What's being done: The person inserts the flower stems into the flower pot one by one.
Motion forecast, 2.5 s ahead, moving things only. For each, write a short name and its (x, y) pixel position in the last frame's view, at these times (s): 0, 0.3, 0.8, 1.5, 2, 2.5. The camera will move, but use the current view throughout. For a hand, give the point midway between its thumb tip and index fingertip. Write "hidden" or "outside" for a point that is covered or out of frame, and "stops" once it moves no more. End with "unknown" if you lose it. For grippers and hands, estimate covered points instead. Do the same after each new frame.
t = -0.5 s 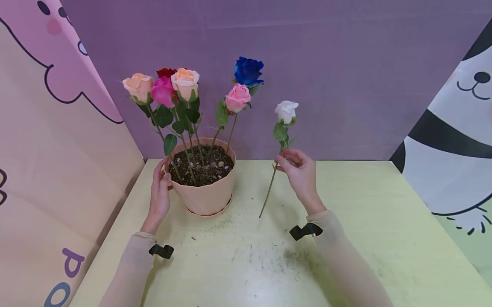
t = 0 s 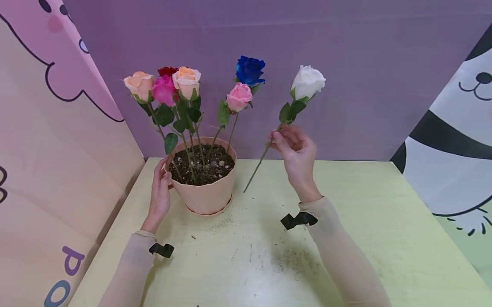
white artificial rose: (290, 115) (288, 102) (239, 102) (219, 118) (224, 116) hidden
right hand: (283, 134) (279, 121) (244, 124) (228, 142) (227, 141) unknown

